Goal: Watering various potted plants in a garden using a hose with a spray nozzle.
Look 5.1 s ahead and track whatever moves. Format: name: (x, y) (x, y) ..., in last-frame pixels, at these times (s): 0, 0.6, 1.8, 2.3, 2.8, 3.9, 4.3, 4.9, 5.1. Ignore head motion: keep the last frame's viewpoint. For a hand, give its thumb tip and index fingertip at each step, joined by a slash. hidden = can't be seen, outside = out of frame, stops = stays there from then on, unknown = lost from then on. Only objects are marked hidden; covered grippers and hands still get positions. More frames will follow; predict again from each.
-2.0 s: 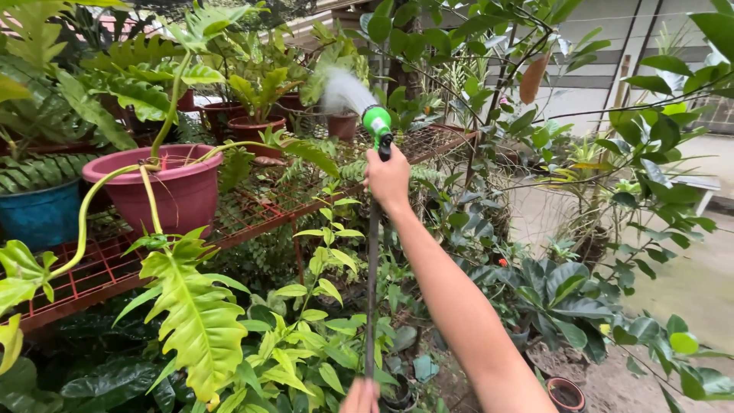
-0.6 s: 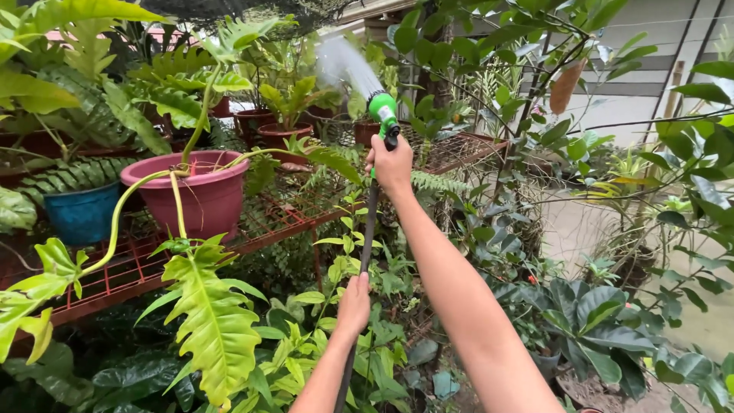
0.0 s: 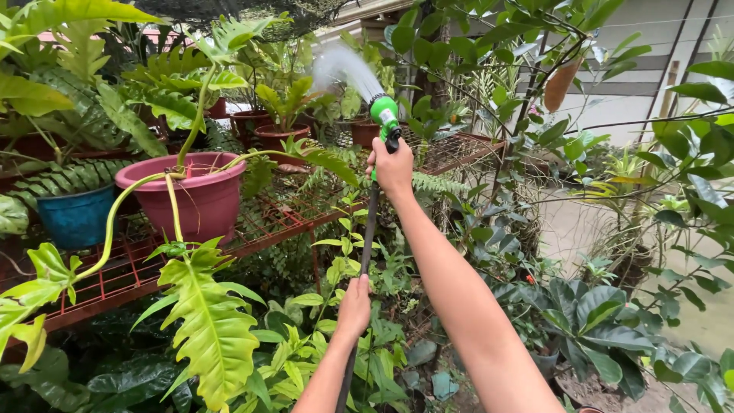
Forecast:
garden hose with green spray nozzle: (387, 116) (383, 117) (363, 128) (366, 133) (372, 133) (373, 127) (399, 143) (414, 140) (416, 141)
left hand: (367, 279)/(373, 295) (367, 279)/(373, 295) (358, 278)/(370, 294) (358, 281)/(368, 302) (362, 288)/(373, 305) (354, 275)/(364, 293) (377, 285)/(384, 305) (391, 288)/(397, 307) (390, 287)/(397, 307)
right hand: (375, 139)/(372, 152) (371, 140)/(368, 153) (351, 156)/(352, 161) (354, 161)/(356, 167) (362, 162)/(361, 170) (362, 149)/(360, 161) (387, 167)/(388, 173) (403, 164)/(401, 173) (404, 165)/(402, 174)

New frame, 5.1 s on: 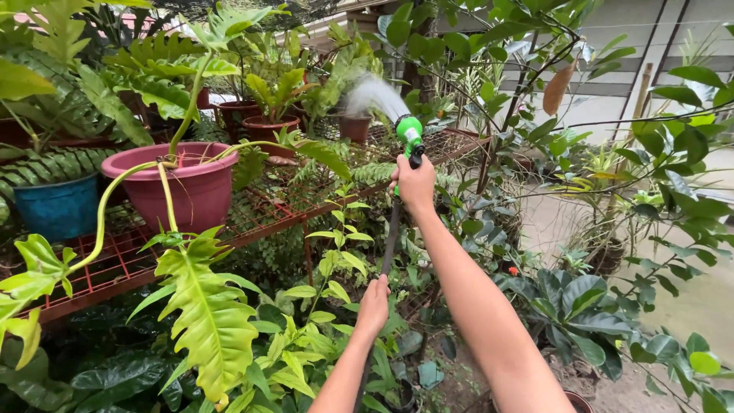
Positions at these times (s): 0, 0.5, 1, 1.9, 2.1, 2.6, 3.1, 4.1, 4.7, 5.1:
garden hose with green spray nozzle: (411, 133) (412, 135) (402, 159) outside outside hidden hidden outside outside outside
left hand: (384, 277)/(390, 296) (383, 278)/(390, 297) (386, 316)/(395, 336) outside outside outside outside outside outside outside
right hand: (399, 157)/(397, 166) (401, 158)/(398, 166) (393, 183)/(395, 189) outside outside unknown

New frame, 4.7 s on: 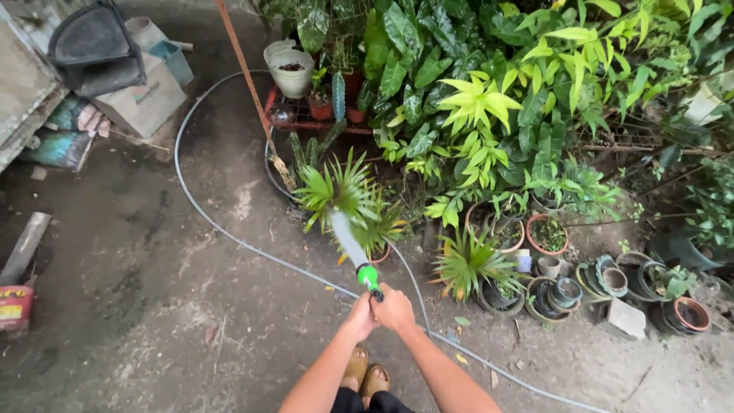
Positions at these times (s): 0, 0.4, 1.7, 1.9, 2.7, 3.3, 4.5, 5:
garden hose with green spray nozzle: (368, 278) (373, 267) (371, 246) (371, 247) (371, 253) (372, 256) (407, 261) (685, 198)
left hand: (380, 310)/(385, 307) (382, 299)/(388, 296) (380, 272)/(387, 268) (381, 270)/(387, 268) (377, 274)/(384, 272) (374, 277)/(382, 276) (420, 331)/(425, 311) (382, 331)/(380, 322)
right hand: (373, 297)/(381, 301) (376, 287)/(377, 287) (371, 266)/(376, 268) (371, 266)/(376, 266) (371, 272)/(376, 273) (372, 276)/(377, 277) (405, 282)/(406, 276) (691, 177)/(658, 189)

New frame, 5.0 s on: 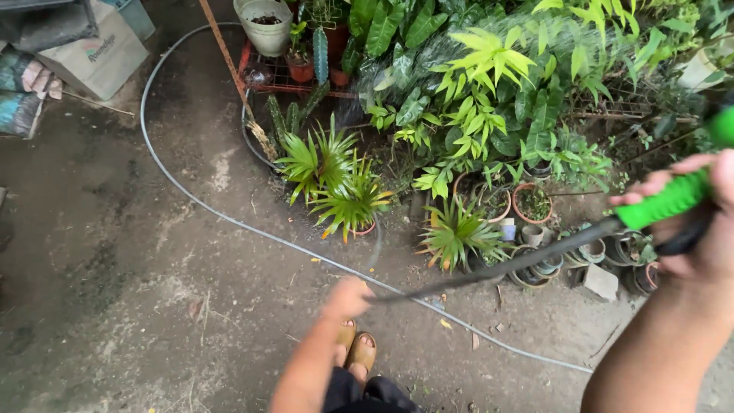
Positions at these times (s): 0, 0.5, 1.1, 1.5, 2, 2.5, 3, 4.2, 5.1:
garden hose with green spray nozzle: (694, 178) (510, 174) (418, 207) (361, 250) (368, 269) (365, 361) (365, 272) (369, 135) (436, 126)
left hand: (371, 307)/(369, 297) (107, 344)/(109, 350) (333, 321)/(328, 306) (336, 234)/(355, 237) (345, 263)/(350, 266) (330, 320)/(338, 321) (361, 282)/(364, 301) (370, 164)/(366, 175) (449, 154)/(436, 140)
right hand: (713, 159)/(674, 171) (512, 166)/(498, 178) (407, 218)/(404, 225) (360, 271)/(370, 269) (373, 287)/(378, 290) (380, 351)/(382, 347) (367, 287)/(374, 289) (358, 156)/(367, 160) (418, 149)/(421, 156)

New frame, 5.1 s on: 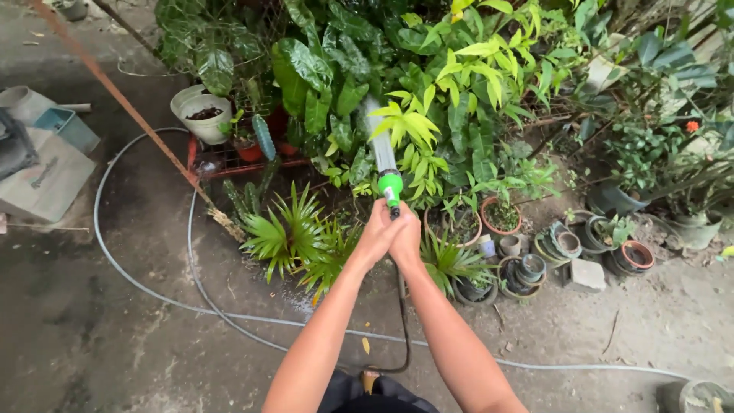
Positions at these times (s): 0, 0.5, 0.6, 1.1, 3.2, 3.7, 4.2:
garden hose with green spray nozzle: (391, 187) (380, 149) (366, 146) (364, 142) (337, 164) (337, 160) (357, 148)
left hand: (410, 214)/(395, 200) (392, 190)/(383, 166) (375, 187)/(371, 163) (371, 185)/(368, 159) (346, 200)/(344, 181) (349, 198)/(347, 180) (367, 191)/(363, 168)
right hand: (381, 210)/(385, 216) (371, 176)/(375, 185) (360, 172)/(363, 182) (359, 171)/(361, 183) (333, 183)/(336, 190) (332, 178)/(337, 185) (348, 172)/(352, 179)

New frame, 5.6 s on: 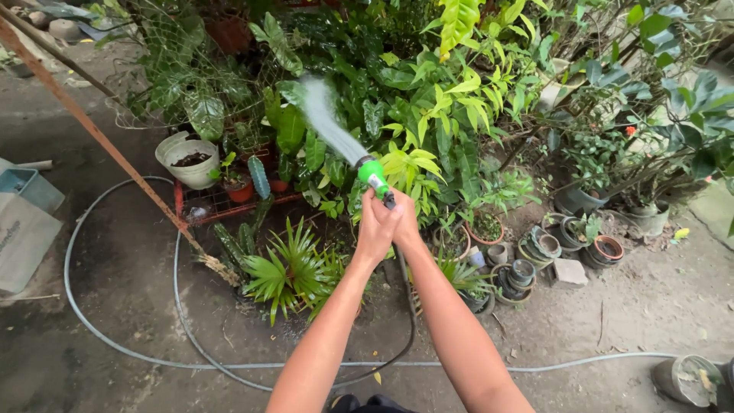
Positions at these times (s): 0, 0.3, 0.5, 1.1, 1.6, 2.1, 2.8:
garden hose with green spray nozzle: (373, 176) (381, 170) (398, 164) (412, 177) (408, 228) (469, 247) (484, 278)
left hand: (409, 205)/(386, 184) (415, 206)/(389, 180) (414, 205)/(391, 181) (431, 214)/(416, 192) (436, 254)/(419, 237) (491, 293)/(476, 261) (500, 323)/(486, 292)
right hand: (376, 194)/(380, 204) (377, 195)/(383, 204) (387, 191)/(390, 198) (404, 201)/(406, 207) (414, 236)/(417, 239) (458, 274)/(460, 281) (472, 302)/(473, 309)

